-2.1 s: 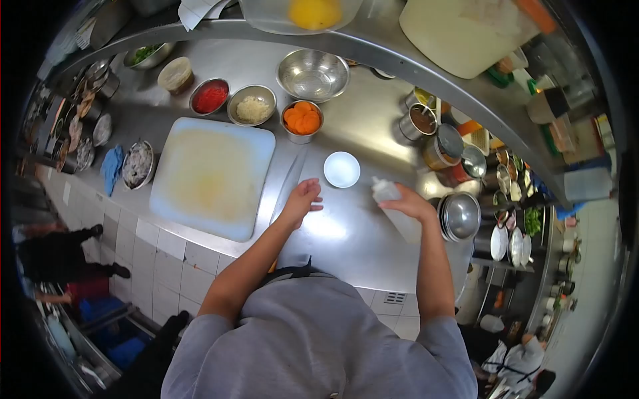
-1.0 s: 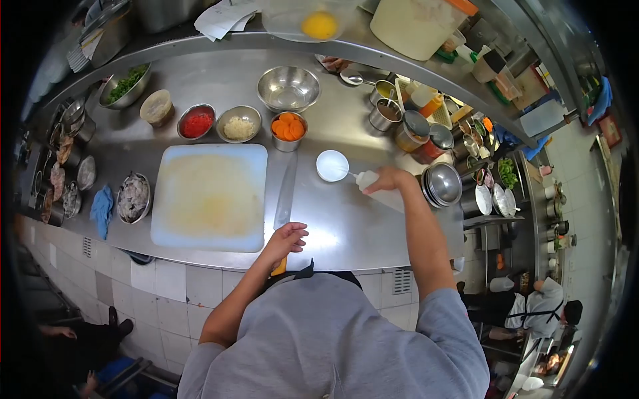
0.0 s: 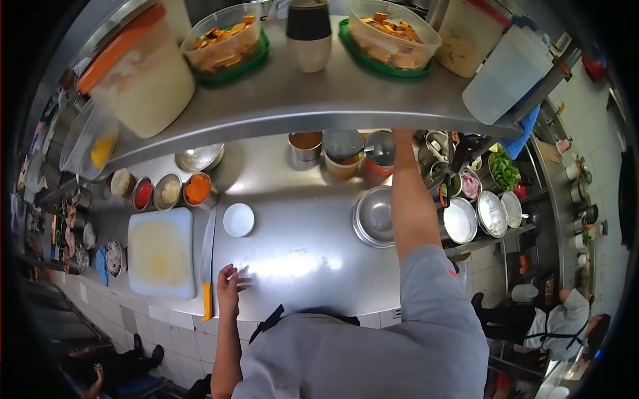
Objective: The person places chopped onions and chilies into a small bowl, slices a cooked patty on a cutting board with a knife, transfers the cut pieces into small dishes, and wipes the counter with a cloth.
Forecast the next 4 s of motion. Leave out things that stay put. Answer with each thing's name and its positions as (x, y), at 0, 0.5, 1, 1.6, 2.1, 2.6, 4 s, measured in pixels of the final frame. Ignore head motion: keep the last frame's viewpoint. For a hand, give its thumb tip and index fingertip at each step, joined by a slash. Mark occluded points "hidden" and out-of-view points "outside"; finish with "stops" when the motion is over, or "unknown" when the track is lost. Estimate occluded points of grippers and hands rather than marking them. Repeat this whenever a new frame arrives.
small white bowl: (239, 219) (240, 218) (271, 216) (308, 214) (333, 216) (381, 220) (327, 226)
pinch of sliced red onion: hidden hidden hidden hidden (475, 179) (495, 181) (327, 225)
left hand: (235, 273)/(232, 265) (235, 230)/(228, 221) (263, 228)/(252, 215) (297, 227)/(290, 210) (319, 227)/(315, 208) (368, 226)/(366, 205) (316, 236)/(310, 216)
right hand: (391, 108)/(398, 102) (422, 217)/(418, 215) (459, 175)/(465, 181) (478, 174)/(478, 174) (479, 176)/(480, 173) (499, 180)/(498, 176) (480, 175)/(481, 169)

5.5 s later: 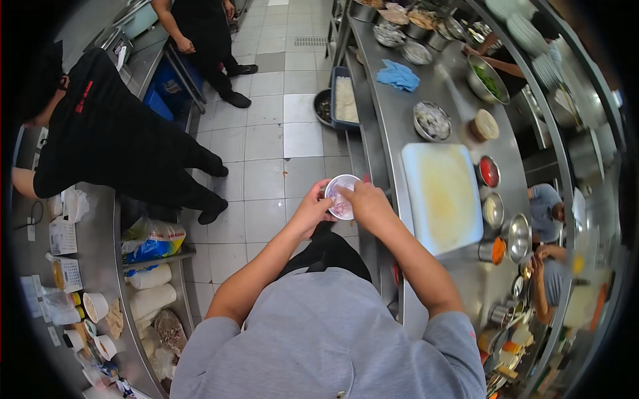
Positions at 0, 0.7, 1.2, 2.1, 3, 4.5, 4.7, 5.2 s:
small white bowl: (343, 197) (318, 73) (290, 24) outside outside outside outside outside
pinch of sliced red onion: (340, 203) (316, 75) (288, 25) outside outside outside outside outside
left hand: (332, 202)/(333, 183) (309, 76)/(305, 70) (282, 26)/(283, 24) outside outside outside outside outside
right hand: (352, 207)/(344, 198) (329, 79)/(325, 81) (294, 25)/(291, 26) outside outside outside outside outside

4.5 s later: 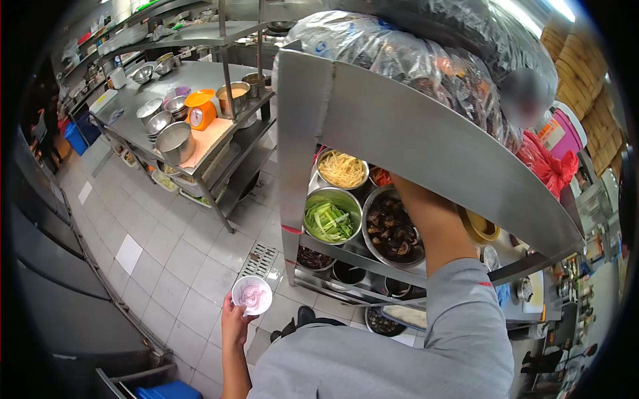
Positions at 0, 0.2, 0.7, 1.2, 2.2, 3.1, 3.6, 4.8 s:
small white bowl: (252, 295) (255, 294) (272, 283) (297, 287) (272, 294) (349, 325) (424, 356) (505, 373)
pinch of sliced red onion: (252, 296) (255, 295) (272, 283) (295, 291) (270, 295) (345, 325) (419, 354) (503, 373)
pinch of chopped red chili: hidden hidden (352, 146) (287, 290) (270, 294) (346, 324) (419, 352) (502, 372)
left hand: (244, 308)/(238, 289) (248, 307)/(241, 288) (259, 293)/(258, 273) (285, 288)/(289, 270) (259, 302)/(257, 282) (337, 325)/(341, 307) (416, 354)/(421, 343) (503, 371)/(503, 366)
right hand: (404, 167)/(406, 163) (399, 164)/(400, 159) (363, 150)/(363, 146) (316, 282)/(301, 282) (400, 140)/(395, 135) (354, 335)/(358, 327) (423, 360)/(426, 357) (502, 375)/(500, 377)

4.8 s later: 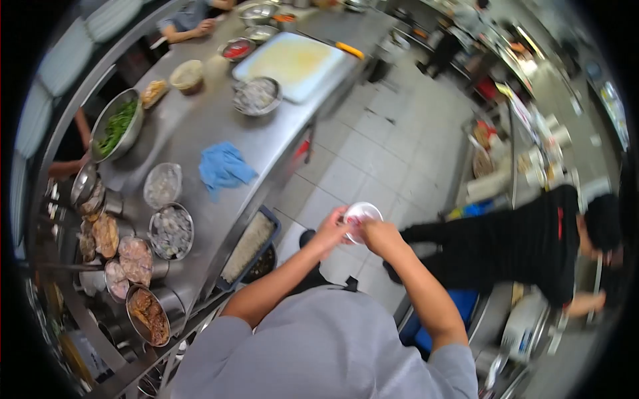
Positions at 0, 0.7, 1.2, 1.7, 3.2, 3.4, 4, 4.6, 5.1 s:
small white bowl: (362, 222) (330, 86) (222, 46) (205, 54) (195, 62) stops
pinch of sliced red onion: (358, 224) (331, 88) (227, 43) (208, 52) (199, 44) (199, 44) hidden hidden hidden
pinch of chopped red chili: (356, 222) (330, 92) (224, 50) (208, 57) (196, 64) stops
round beige plastic tub: (188, 77) (188, 77) (188, 77) (188, 77) (213, 68) stops
left hand: (353, 226)/(350, 210) (321, 90)/(315, 86) (221, 49)/(214, 50) (205, 56)/(201, 59) (216, 70)/(202, 69) (198, 105)/(183, 107) (202, 151)/(193, 154) stops
right hand: (360, 233)/(363, 232) (397, 118)/(395, 114) (396, 94)/(393, 95) (405, 128)/(405, 131) (319, 44)/(320, 41) (264, 35)/(258, 37) (162, 71)/(160, 73) (170, 82)/(168, 80) (164, 76)/(160, 78)

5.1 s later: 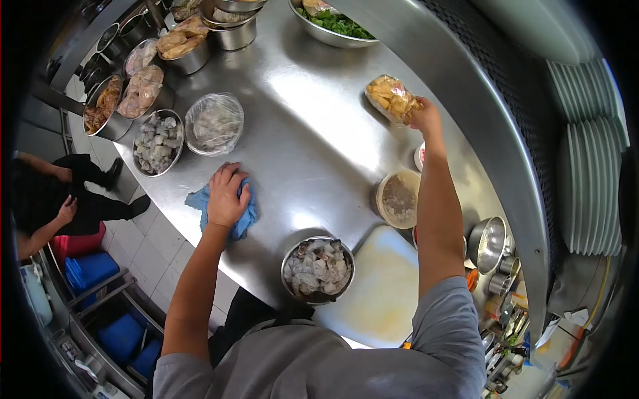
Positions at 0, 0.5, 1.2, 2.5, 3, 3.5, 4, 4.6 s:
golden fried patty piece: hidden (429, 110) (392, 206) (290, 223) (334, 218) (440, 166) (425, 155) hidden
golden fried patty piece: hidden hidden hidden (277, 216) (280, 210) (228, 202) stops
left hand: (246, 187)/(245, 176) (246, 187)/(245, 177) (248, 186)/(244, 175) (286, 213)/(291, 225) (284, 207)/(289, 211) (233, 198)/(235, 201) stops
right hand: (413, 110)/(413, 101) (430, 110)/(429, 106) (397, 213)/(396, 200) (294, 222)/(300, 219) (340, 225)/(335, 214) (446, 164)/(451, 160) (430, 156)/(431, 154) (425, 159)/(430, 157)

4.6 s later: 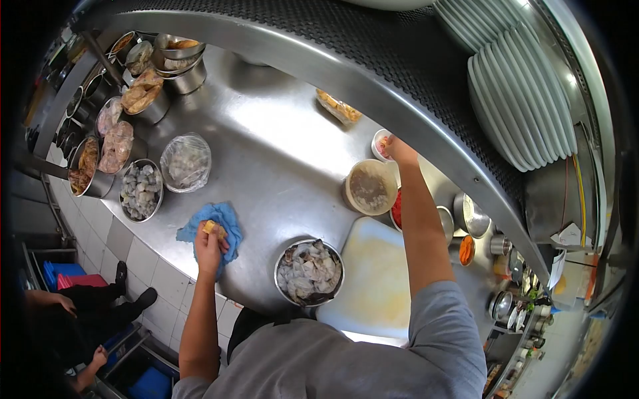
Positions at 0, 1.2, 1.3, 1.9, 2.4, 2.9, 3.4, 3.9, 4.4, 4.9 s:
golden fried patty piece: hidden hidden hidden (436, 245) (442, 349) outside outside (330, 398) (338, 398) (371, 390)
golden fried patty piece: (214, 228) (213, 229) (213, 228) (215, 229) (217, 227) (241, 280) (348, 353) (380, 377) (373, 376) (349, 365)
left hand: (215, 225)/(218, 227) (216, 225)/(218, 227) (216, 224)/(217, 227) (216, 226)/(220, 225) (217, 220)/(219, 222) (241, 278)/(244, 275) (352, 353)/(352, 348) (384, 378)/(382, 375) (376, 377)/(375, 374) (347, 369)/(350, 363)
right hand: (384, 146)/(389, 143) (390, 154)/(394, 151) (391, 152)/(395, 150) (443, 253)/(438, 240) unknown

